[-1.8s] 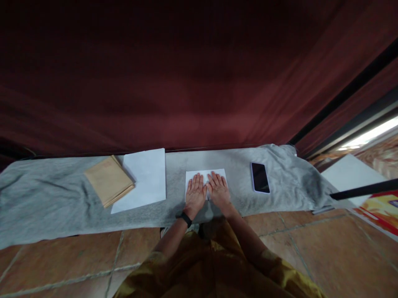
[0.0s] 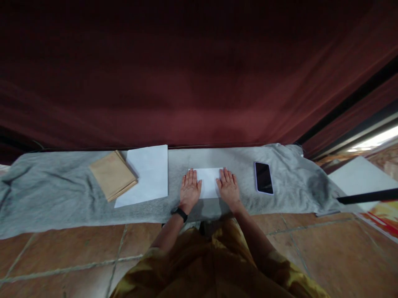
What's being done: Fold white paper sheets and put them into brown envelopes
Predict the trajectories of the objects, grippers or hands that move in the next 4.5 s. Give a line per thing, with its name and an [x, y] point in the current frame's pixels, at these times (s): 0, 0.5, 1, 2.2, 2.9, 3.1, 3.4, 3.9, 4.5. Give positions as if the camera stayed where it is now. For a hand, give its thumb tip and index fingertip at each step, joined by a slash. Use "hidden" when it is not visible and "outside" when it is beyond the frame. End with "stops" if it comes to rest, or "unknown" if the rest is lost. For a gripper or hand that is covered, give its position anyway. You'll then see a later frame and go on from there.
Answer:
left hand: [199, 182]/[195, 172] [206, 187]/[201, 176] [207, 193]/[205, 181] [208, 194]/[204, 182] [206, 183]/[206, 172] [207, 183]/[207, 172] [208, 184]/[207, 172] [209, 184]/[207, 173] [217, 186]/[214, 176]
right hand: [218, 181]/[221, 171] [221, 182]/[224, 171] [216, 182]/[219, 172] [221, 189]/[222, 178] [213, 182]/[213, 173] [210, 182]/[210, 173] [220, 184]/[221, 173] stops

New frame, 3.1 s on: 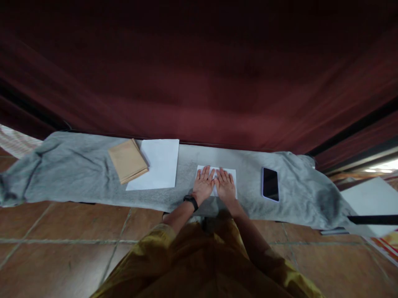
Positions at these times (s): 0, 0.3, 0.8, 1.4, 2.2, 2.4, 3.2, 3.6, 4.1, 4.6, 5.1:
left hand: [213, 181]/[214, 170] [214, 181]/[214, 170] [215, 182]/[214, 171] [223, 185]/[221, 174] [206, 181]/[203, 170] [207, 182]/[204, 171] [208, 186]/[216, 177] [220, 186]/[221, 176] [209, 178]/[207, 168] stops
right hand: [216, 180]/[217, 171] [225, 183]/[228, 173] [227, 184]/[231, 174] [228, 184]/[230, 173] [216, 185]/[218, 175] [221, 188]/[222, 177] [224, 190]/[226, 179] [223, 190]/[226, 179] [223, 189]/[226, 179] [214, 182]/[216, 173] [226, 182]/[229, 173]

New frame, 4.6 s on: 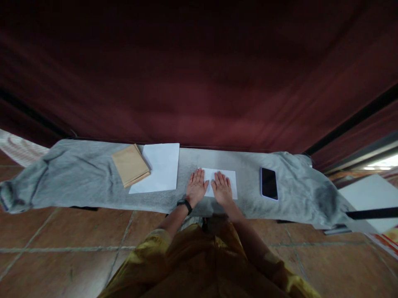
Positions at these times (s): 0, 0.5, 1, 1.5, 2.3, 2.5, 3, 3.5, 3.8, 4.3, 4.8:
left hand: [207, 182]/[203, 171] [207, 181]/[204, 171] [212, 183]/[208, 172] [211, 182]/[206, 172] [208, 185]/[203, 173] [208, 185]/[203, 173] [207, 184]/[202, 172] [207, 185]/[202, 173] [218, 185]/[216, 174] [204, 181]/[201, 170] [213, 185]/[213, 176]
right hand: [214, 183]/[216, 174] [225, 183]/[228, 174] [225, 182]/[228, 173] [223, 184]/[225, 174] [219, 187]/[221, 177] [217, 194]/[219, 183] [219, 194]/[221, 184] [219, 195]/[221, 184] [219, 195]/[221, 184] [219, 195]/[221, 184] [220, 182]/[221, 173]

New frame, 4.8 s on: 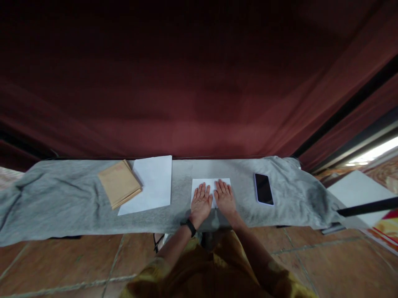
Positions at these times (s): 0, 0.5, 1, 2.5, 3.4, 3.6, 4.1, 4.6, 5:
folded white paper sheet: [211, 193] [211, 193] [212, 192] [212, 194] [211, 193] [211, 193] [212, 194] [215, 179] [210, 193]
left hand: [209, 196]/[209, 186] [198, 192]/[195, 181] [211, 202]/[213, 190] [206, 190]/[202, 180] unknown
right hand: [216, 192]/[216, 183] [219, 193]/[222, 183] [213, 191]/[213, 182] [221, 192]/[222, 182] [221, 197]/[224, 186] [222, 197]/[224, 187] [218, 205]/[219, 191] unknown

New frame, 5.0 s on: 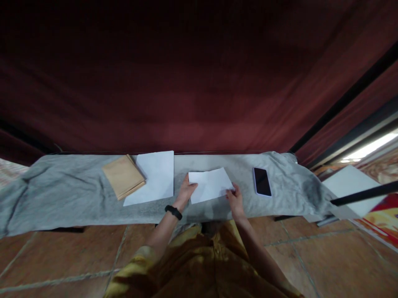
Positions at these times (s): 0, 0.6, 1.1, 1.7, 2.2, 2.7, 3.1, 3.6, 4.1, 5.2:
left hand: [199, 185]/[195, 174] [211, 193]/[210, 183] [213, 188]/[212, 178] [214, 212]/[216, 194] [214, 220]/[215, 201] [211, 201]/[215, 195] [209, 189]/[207, 179] [204, 188]/[199, 177] [212, 192]/[211, 181] [210, 193]/[208, 182]
right hand: [228, 189]/[230, 183] [215, 187]/[213, 180] [216, 188]/[214, 180] [217, 188]/[215, 179] [208, 189]/[204, 183] [214, 188]/[213, 180] [215, 188]/[215, 179] [216, 184]/[218, 176] [215, 186]/[216, 177] [215, 186]/[221, 177]

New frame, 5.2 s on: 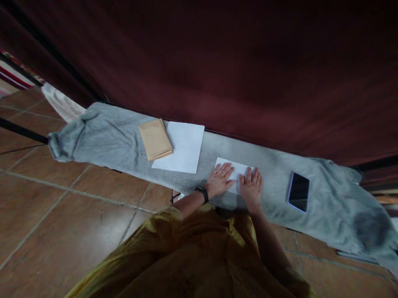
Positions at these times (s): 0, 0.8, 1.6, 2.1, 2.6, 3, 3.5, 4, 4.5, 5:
left hand: [234, 182]/[234, 170] [233, 181]/[236, 170] [237, 189]/[239, 177] [236, 181]/[239, 171] [230, 173]/[233, 163] [228, 171]/[226, 160] [234, 181]/[233, 168] [236, 185]/[238, 173] [244, 180]/[244, 169] [232, 210]/[239, 195]
right hand: [242, 177]/[251, 169] [239, 180]/[243, 170] [245, 185]/[249, 174] [239, 184]/[242, 173] [238, 177]/[240, 168] [249, 179]/[255, 171] [248, 179]/[254, 170] [240, 190]/[242, 180] [241, 191]/[242, 181] [242, 188]/[241, 178]

